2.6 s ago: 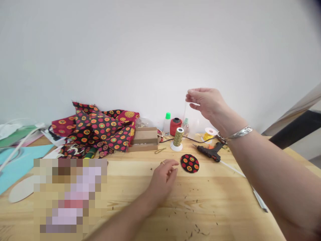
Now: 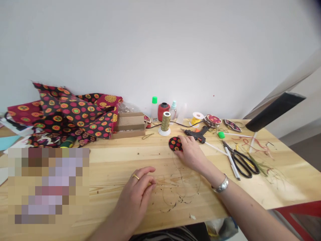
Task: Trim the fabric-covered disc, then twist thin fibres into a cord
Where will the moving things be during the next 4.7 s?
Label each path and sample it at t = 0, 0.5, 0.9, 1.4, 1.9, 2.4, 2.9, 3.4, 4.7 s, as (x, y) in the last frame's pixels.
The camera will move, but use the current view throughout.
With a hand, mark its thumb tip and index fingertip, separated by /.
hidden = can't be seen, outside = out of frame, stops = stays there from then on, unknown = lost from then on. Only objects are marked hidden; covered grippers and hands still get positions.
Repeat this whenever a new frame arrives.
thin gold thread strands: (171, 184) (161, 180) (157, 183) (170, 176) (175, 176) (178, 172) (163, 178) (167, 180) (164, 174)
left hand: (150, 183)/(154, 186) (151, 178)/(149, 194) (150, 178)/(152, 182) (156, 183)/(163, 179) (162, 175)/(169, 175) (161, 172)/(163, 178) (154, 174)/(156, 180) (156, 178)/(159, 158) (139, 160)/(140, 161)
right hand: (178, 150)/(179, 137) (173, 174)/(174, 179) (165, 185)/(166, 186) (180, 167)/(191, 185) (185, 176)/(186, 176) (190, 165)/(197, 183) (170, 183)/(167, 178) (175, 175)/(174, 183) (206, 222)/(194, 226)

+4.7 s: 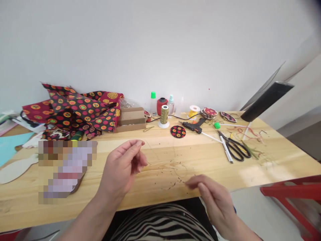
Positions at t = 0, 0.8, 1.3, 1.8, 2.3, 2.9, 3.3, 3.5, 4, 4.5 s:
thin gold thread strands: (163, 155) (163, 150) (171, 123) (158, 105) (162, 105) (156, 106) (161, 110) (165, 110) (168, 113) (168, 114)
left hand: (141, 144)/(143, 145) (156, 147)/(157, 151) (157, 140)/(157, 145) (157, 125)/(161, 126) (159, 126)/(161, 129) (160, 120)/(161, 123) (161, 125)/(161, 127) (161, 126)/(162, 127) (163, 130)/(165, 131) (164, 131)/(165, 133)
right hand: (199, 192)/(189, 196) (170, 152)/(174, 157) (185, 101)/(192, 113) (163, 81)/(164, 91) (168, 79)/(169, 84) (158, 89)/(160, 94) (166, 93)/(168, 98) (171, 88)/(173, 95) (174, 93)/(175, 100) (173, 96)/(173, 100)

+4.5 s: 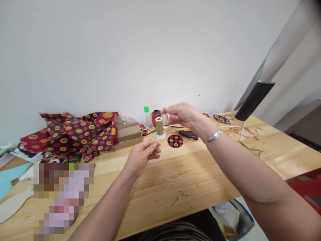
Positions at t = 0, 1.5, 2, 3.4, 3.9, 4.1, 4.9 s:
thin gold thread strands: (160, 127) (162, 127) (163, 127) (160, 151) (163, 150) (163, 147) (164, 145)
left hand: (159, 144)/(160, 146) (157, 144)/(158, 147) (158, 145)/(159, 147) (161, 152)/(161, 159) (163, 150)/(165, 156) (160, 147)/(164, 150) (162, 149)/(165, 152)
right hand: (162, 110)/(162, 113) (169, 106)/(169, 110) (171, 105)/(171, 108) (160, 147)/(151, 140) (165, 147)/(165, 151) (166, 144)/(168, 149) (168, 140)/(170, 145)

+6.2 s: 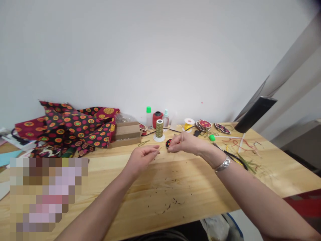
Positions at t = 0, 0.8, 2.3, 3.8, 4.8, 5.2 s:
thin gold thread strands: (164, 149) (160, 145) (160, 142) (164, 148) (161, 157) (157, 162)
left hand: (159, 153)/(160, 154) (161, 151)/(164, 152) (161, 153)/(159, 156) (156, 152)/(156, 155) (156, 147)/(161, 140) (158, 162)/(160, 167)
right hand: (169, 152)/(170, 154) (160, 137)/(168, 141) (160, 130)/(165, 135) (174, 143)/(177, 146) (164, 153)/(163, 158) (160, 158)/(159, 163)

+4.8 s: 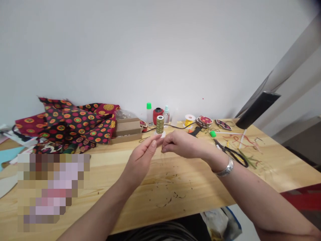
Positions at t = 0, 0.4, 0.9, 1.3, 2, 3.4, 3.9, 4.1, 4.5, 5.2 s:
thin gold thread strands: (162, 153) (158, 157) (160, 167) (162, 166) (163, 164) (152, 152) (154, 153) (155, 154) (157, 157) (153, 159)
left hand: (157, 143)/(162, 136) (159, 157)/(161, 163) (161, 169)/(161, 175) (159, 171)/(159, 176) (156, 168)/(157, 173) (151, 155)/(154, 153) (154, 157)/(157, 157) (155, 158)/(156, 159) (151, 163)/(152, 165) (139, 174)/(139, 180)
right hand: (165, 149)/(164, 154) (161, 153)/(160, 159) (163, 164)/(160, 168) (167, 158)/(166, 163) (171, 157)/(172, 161) (156, 153)/(154, 156) (156, 149)/(156, 150) (158, 148)/(158, 150) (163, 152)/(168, 158) (170, 148)/(176, 154)

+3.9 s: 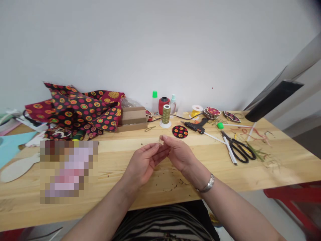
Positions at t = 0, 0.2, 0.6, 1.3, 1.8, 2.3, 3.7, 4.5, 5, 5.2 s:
thin gold thread strands: (160, 141) (162, 142) (163, 145) (160, 147) (163, 157) (166, 147) (169, 147) (165, 149) (169, 154) (167, 154)
left hand: (161, 145)/(164, 145) (161, 146)/(162, 147) (157, 150)/(159, 153) (146, 160)/(145, 166) (163, 159)/(164, 142) (156, 159)/(156, 170) (151, 160)/(153, 166) (147, 153)/(148, 139) (171, 159)/(173, 163) (169, 160)/(170, 164)
right hand: (163, 137)/(162, 138) (165, 136)/(165, 138) (170, 140)/(174, 146) (177, 137)/(183, 143) (167, 153)/(165, 160) (178, 136)/(175, 138) (185, 136)/(187, 140) (181, 143)/(183, 147) (170, 150)/(174, 155) (169, 149)/(172, 152)

